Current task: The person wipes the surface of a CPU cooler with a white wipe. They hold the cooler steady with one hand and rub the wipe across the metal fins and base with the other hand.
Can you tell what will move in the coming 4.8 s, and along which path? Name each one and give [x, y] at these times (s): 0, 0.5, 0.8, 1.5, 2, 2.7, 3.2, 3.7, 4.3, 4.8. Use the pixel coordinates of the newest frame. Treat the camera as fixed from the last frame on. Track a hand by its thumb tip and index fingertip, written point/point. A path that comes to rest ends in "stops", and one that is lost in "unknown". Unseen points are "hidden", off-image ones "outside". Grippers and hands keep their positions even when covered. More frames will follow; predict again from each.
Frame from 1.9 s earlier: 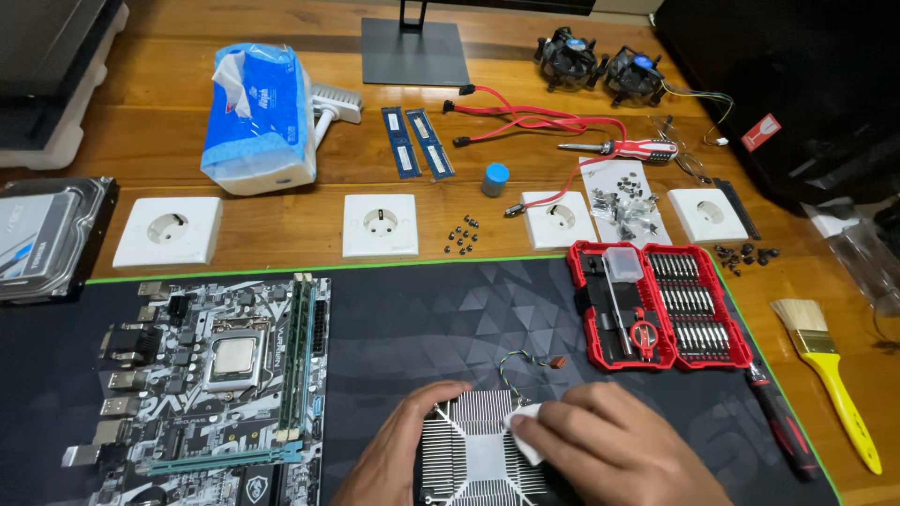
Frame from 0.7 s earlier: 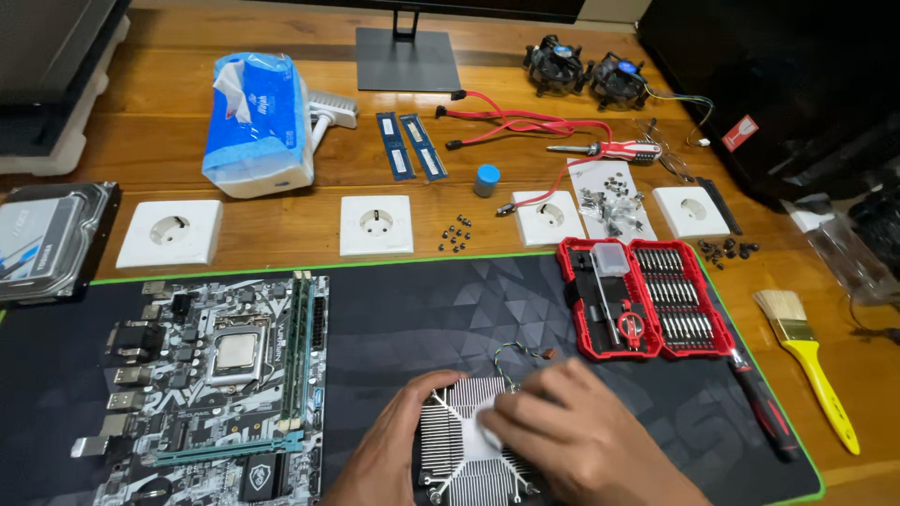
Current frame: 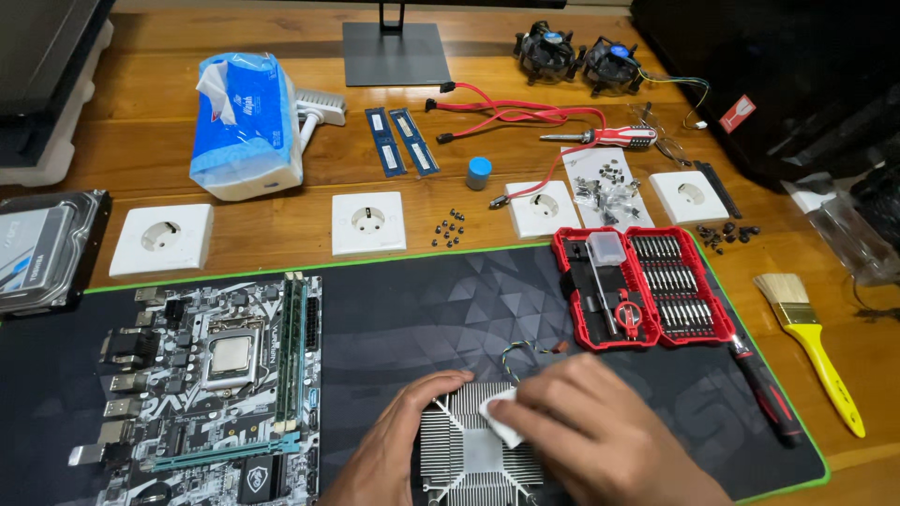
white wipe: [501, 417] [477, 430] [469, 428] [475, 436] [469, 429] [472, 440] [466, 430] [480, 449] [472, 440] [480, 440]
left hand: [473, 488]/[463, 380] outside/[457, 370] stops
right hand: [529, 443]/[497, 406] [492, 478]/[466, 418] [477, 461]/[461, 417] [489, 460]/[472, 424] [480, 451]/[459, 416] [486, 458]/[456, 431] [486, 448]/[456, 417] [492, 461]/[468, 436] stops

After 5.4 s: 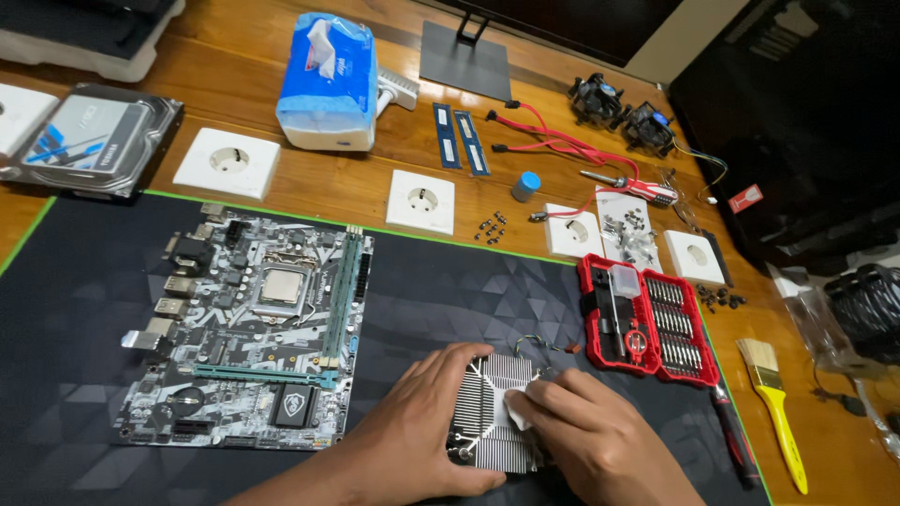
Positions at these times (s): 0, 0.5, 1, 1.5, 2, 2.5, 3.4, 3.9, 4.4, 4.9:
square finned CPU cooler: [508, 410] [507, 411] [507, 411] [508, 410] [508, 392] [516, 349] [521, 344] stops
white wipe: [517, 409] [509, 403] [516, 417] [509, 408] [520, 401] [526, 351] [530, 347] [536, 351] [542, 354] [537, 362]
left hand: [500, 479]/[493, 354] [498, 479]/[492, 355] [499, 480]/[493, 356] [498, 479]/[494, 354] [507, 459]/[482, 324] [517, 403]/[479, 286] [519, 403]/[496, 292] [521, 408]/[499, 292] stops
right hand: [527, 425]/[509, 398] [525, 417]/[504, 392] [527, 433]/[506, 408] [528, 422]/[501, 394] [536, 408]/[507, 392] [537, 362]/[515, 347] [540, 352]/[519, 339] [550, 357]/[527, 343] [559, 356]/[533, 346] [551, 366]/[526, 350]

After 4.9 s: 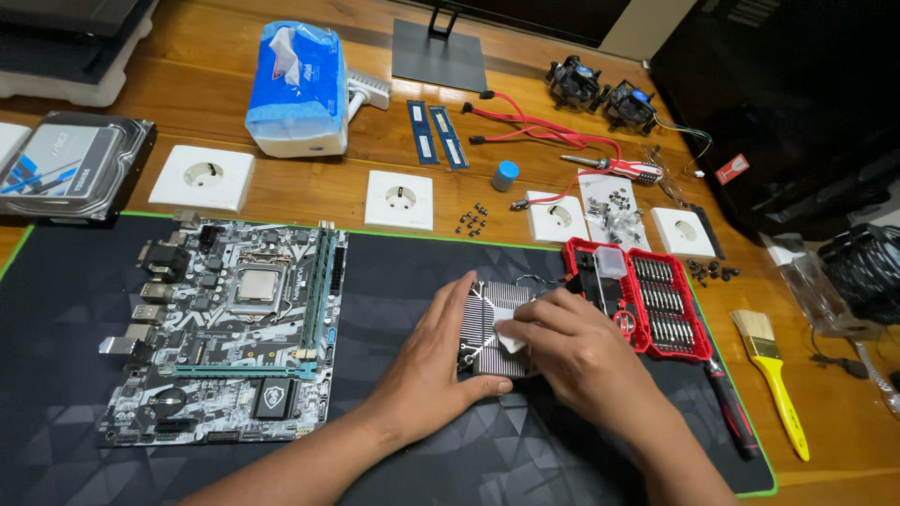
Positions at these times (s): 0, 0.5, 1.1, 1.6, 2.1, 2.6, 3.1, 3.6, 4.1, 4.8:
white wipe: [509, 337] [510, 348] [509, 339] [512, 340] [524, 347] [530, 336] [523, 319] [523, 346] [526, 364] [528, 373]
right hand: [522, 340]/[498, 327] [528, 346]/[498, 341] [526, 341]/[501, 330] [528, 342]/[502, 332] [539, 346]/[511, 341] [543, 335]/[519, 329] [542, 324]/[517, 313] [536, 352]/[510, 337] [530, 373]/[518, 357] [527, 377]/[522, 364]

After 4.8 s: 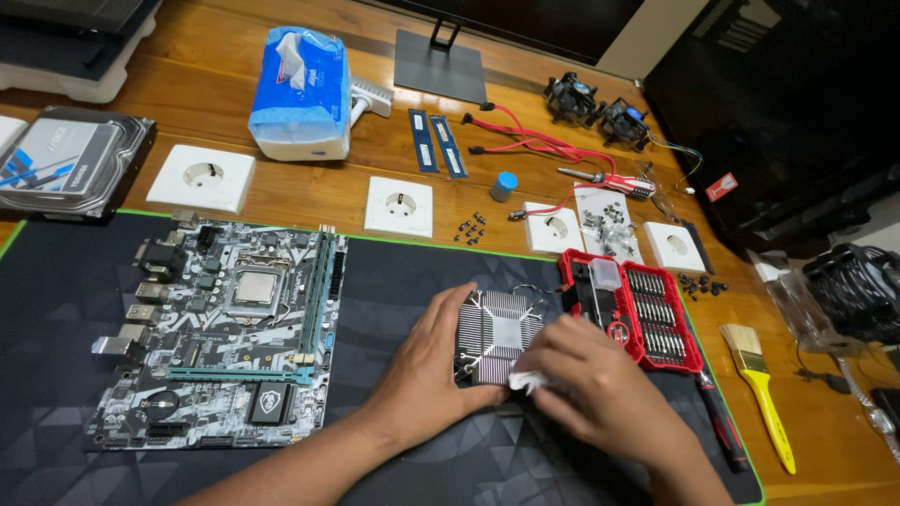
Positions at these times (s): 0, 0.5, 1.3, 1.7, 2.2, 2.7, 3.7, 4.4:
white wipe: [526, 381] [520, 396] [551, 336] [552, 321] [530, 324] [522, 323] [502, 326] [496, 327]
left hand: [500, 394]/[475, 287] [497, 393]/[476, 286] [498, 405]/[486, 298] [497, 404]/[491, 301] [496, 404]/[490, 297] [497, 405]/[487, 296] [498, 399]/[478, 292] [499, 399]/[480, 292]
right hand: [525, 384]/[520, 372] [525, 403]/[507, 398] [561, 336]/[555, 311] [553, 346]/[558, 327] [538, 357]/[538, 340] [537, 355]/[535, 335] [520, 351]/[508, 349] [514, 349]/[503, 349]

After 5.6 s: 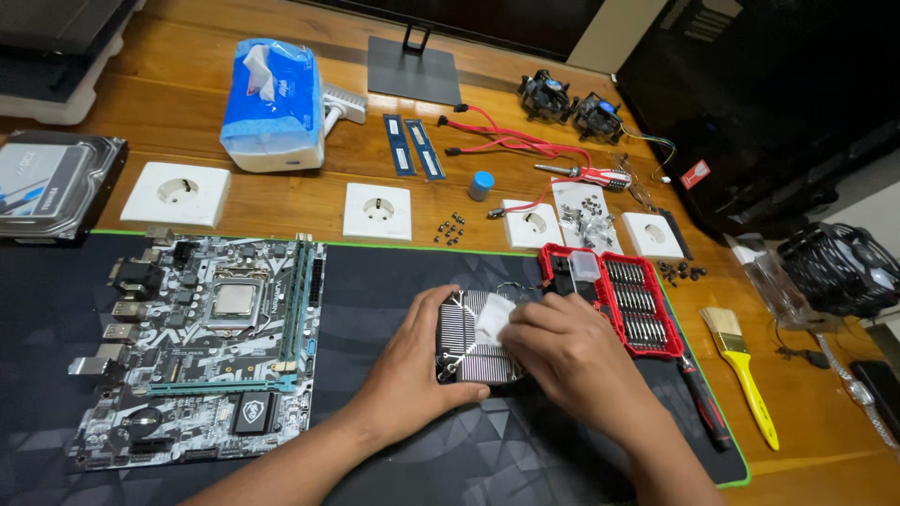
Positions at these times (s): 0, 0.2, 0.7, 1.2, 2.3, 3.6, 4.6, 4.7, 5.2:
white wipe: [494, 318] [482, 324] [487, 316] [493, 306] [491, 325] [476, 304] [472, 314] [479, 302] [548, 277]
left hand: [484, 394]/[458, 291] [485, 394]/[458, 290] [484, 394]/[457, 290] [486, 395]/[458, 290] [485, 394]/[458, 290] [486, 394]/[459, 292] [483, 395]/[457, 293] [483, 396]/[459, 293] [482, 404]/[483, 304]
right hand: [505, 343]/[504, 345] [493, 349]/[491, 346] [496, 340]/[497, 336] [503, 331]/[500, 327] [503, 349]/[499, 348] [486, 322]/[486, 321] [479, 341]/[480, 333] [494, 322]/[490, 317] [569, 287]/[565, 283]

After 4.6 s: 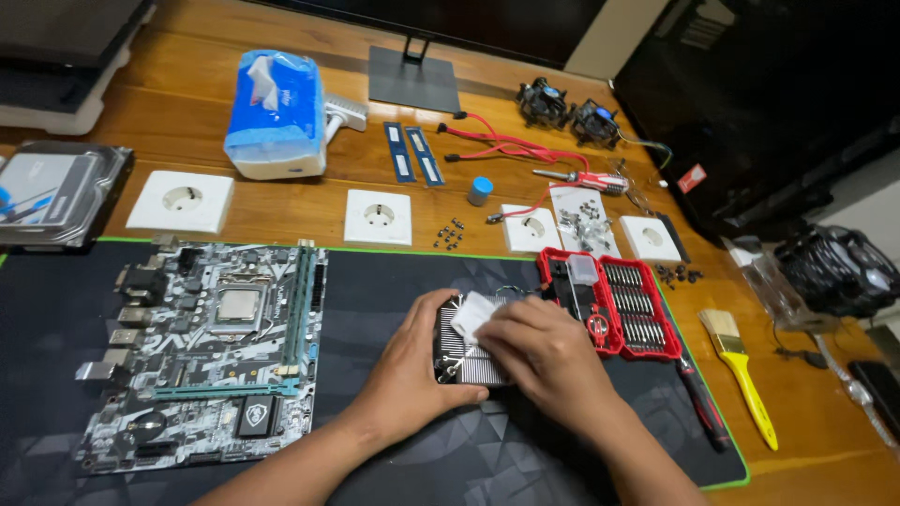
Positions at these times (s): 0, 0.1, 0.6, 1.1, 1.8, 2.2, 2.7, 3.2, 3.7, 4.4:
square finned CPU cooler: [484, 337] [483, 341] [494, 354] [494, 349] [494, 347] [488, 341] stops
white wipe: [472, 316] [479, 304] [546, 280] [532, 288] [508, 319] [500, 325] [498, 317] [500, 323] [497, 320] [505, 316]
left hand: [483, 397]/[458, 296] [483, 397]/[460, 296] [482, 405]/[483, 307] [484, 402]/[479, 302] [485, 400]/[476, 300] [486, 397]/[465, 294] stops
right hand: [479, 342]/[480, 334] [493, 324]/[490, 319] [567, 290]/[564, 286] [552, 297]/[545, 289] [530, 332]/[523, 333] [510, 347]/[513, 349] [510, 342]/[508, 345] [520, 368]/[502, 353] [503, 334]/[503, 337] [522, 325]/[518, 324]

